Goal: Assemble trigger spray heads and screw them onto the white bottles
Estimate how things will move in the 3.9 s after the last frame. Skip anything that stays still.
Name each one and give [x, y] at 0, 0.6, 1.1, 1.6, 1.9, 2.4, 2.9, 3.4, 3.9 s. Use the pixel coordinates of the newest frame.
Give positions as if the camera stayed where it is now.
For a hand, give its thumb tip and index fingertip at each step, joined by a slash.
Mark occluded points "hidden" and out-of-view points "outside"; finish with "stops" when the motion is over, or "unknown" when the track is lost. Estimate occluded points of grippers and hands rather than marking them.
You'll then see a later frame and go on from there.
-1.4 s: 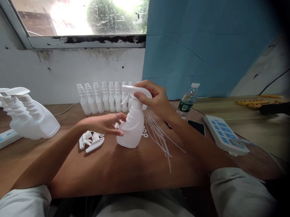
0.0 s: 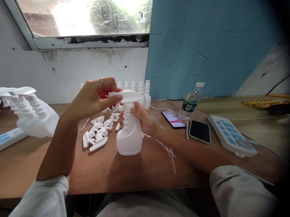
white trigger spray head: [126, 97] [127, 97] [129, 98] [128, 98] [129, 98] [133, 95] [132, 98] stops
left hand: [158, 99]/[153, 97] [160, 99]/[152, 98] [161, 100]/[156, 98] [160, 99]/[155, 99] [160, 99]/[155, 99] [149, 101]/[152, 83] [137, 128]/[147, 115] [158, 93]/[162, 91] [157, 93]/[162, 92]
right hand: [163, 109]/[159, 104] [162, 110]/[159, 104] [166, 106]/[161, 109] [167, 108]/[162, 106] [165, 109]/[160, 107] [160, 114]/[158, 109] [163, 120]/[154, 111] [163, 119]/[162, 120] [164, 120]/[161, 115]

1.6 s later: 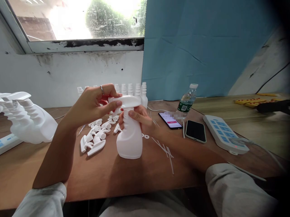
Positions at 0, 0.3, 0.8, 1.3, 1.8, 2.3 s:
left hand: [157, 103]/[152, 102] [157, 103]/[152, 103] [146, 105]/[149, 87] [135, 132]/[145, 118] [155, 97]/[159, 95] [154, 97]/[159, 96]
right hand: [164, 111]/[159, 110] [162, 112]/[157, 110] [158, 118]/[156, 112] [161, 123]/[151, 114] [160, 122]/[160, 123] [162, 123]/[158, 118]

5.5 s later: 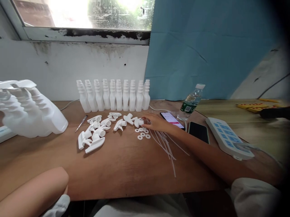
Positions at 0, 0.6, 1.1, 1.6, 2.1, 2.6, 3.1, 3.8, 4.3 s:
white trigger spray head: [138, 122] [134, 145] [129, 153] [132, 151] [141, 155] [132, 141] stops
small white ring gasket: hidden hidden hidden hidden hidden [142, 133] [133, 137] [133, 137] hidden
right hand: [177, 124]/[175, 119] [170, 141]/[164, 139] [176, 136]/[171, 136] [175, 137]/[173, 138] [175, 132]/[174, 134] [175, 129]/[174, 131] [173, 139]/[168, 139] [172, 146]/[167, 141] [171, 144]/[164, 139]

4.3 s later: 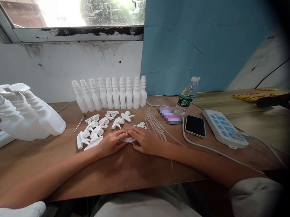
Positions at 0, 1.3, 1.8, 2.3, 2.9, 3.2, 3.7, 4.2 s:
thin plastic dip tube: hidden [152, 126] [143, 112] [138, 100] [139, 105] [141, 107] [136, 112] [133, 115]
left hand: [160, 141]/[164, 136] [162, 142]/[166, 131] [162, 142]/[167, 134] [163, 142]/[167, 131] [163, 143]/[165, 137] stops
right hand: [169, 140]/[162, 136] [187, 124]/[193, 126] [177, 108]/[175, 108] [164, 106]/[173, 117] [165, 109]/[173, 121] [166, 109]/[173, 121] [162, 116]/[170, 128] [161, 115]/[168, 126]

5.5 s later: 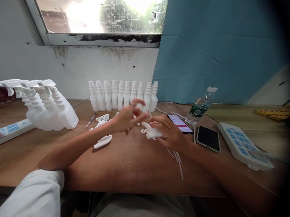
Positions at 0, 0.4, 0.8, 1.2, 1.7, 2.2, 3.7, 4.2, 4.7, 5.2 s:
white trigger spray head: [154, 132] [173, 112] [173, 112] [181, 105] [184, 103] [184, 104] [148, 90] [143, 95] stops
white plastic bottle: [94, 98] [94, 98] [95, 97] [90, 85] [117, 92] [118, 93] [146, 128] [142, 131] stops
thin plastic dip tube: [150, 115] [149, 115] [151, 115] [147, 102] [151, 98] [151, 98] hidden hidden hidden hidden
left hand: [180, 112]/[177, 105] [124, 81]/[118, 76] [132, 101]/[125, 93] [124, 90]/[118, 78] [137, 100]/[150, 91] [139, 101]/[151, 93] [168, 137]/[171, 128] [175, 98]/[179, 82] [175, 94]/[178, 90] [175, 95]/[179, 90]
right hand: [189, 131]/[182, 127] [202, 116]/[203, 108] [205, 112]/[204, 109] [216, 105]/[213, 105] [220, 103]/[217, 102] [220, 104]/[219, 103] [180, 98]/[177, 108] [182, 100]/[172, 106] [176, 109]/[173, 106] [178, 106]/[174, 104]

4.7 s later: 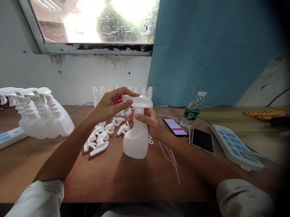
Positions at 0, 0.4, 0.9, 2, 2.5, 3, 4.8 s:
left hand: [169, 101]/[172, 97] [170, 101]/[173, 97] [169, 103]/[173, 97] [159, 95]/[171, 96] [134, 123]/[142, 111] [159, 150]/[163, 136] unknown
right hand: [170, 114]/[168, 112] [172, 112]/[169, 110] [175, 110]/[171, 106] [173, 111]/[169, 113] [170, 109]/[169, 114] [164, 119]/[164, 122] [198, 125]/[197, 126]

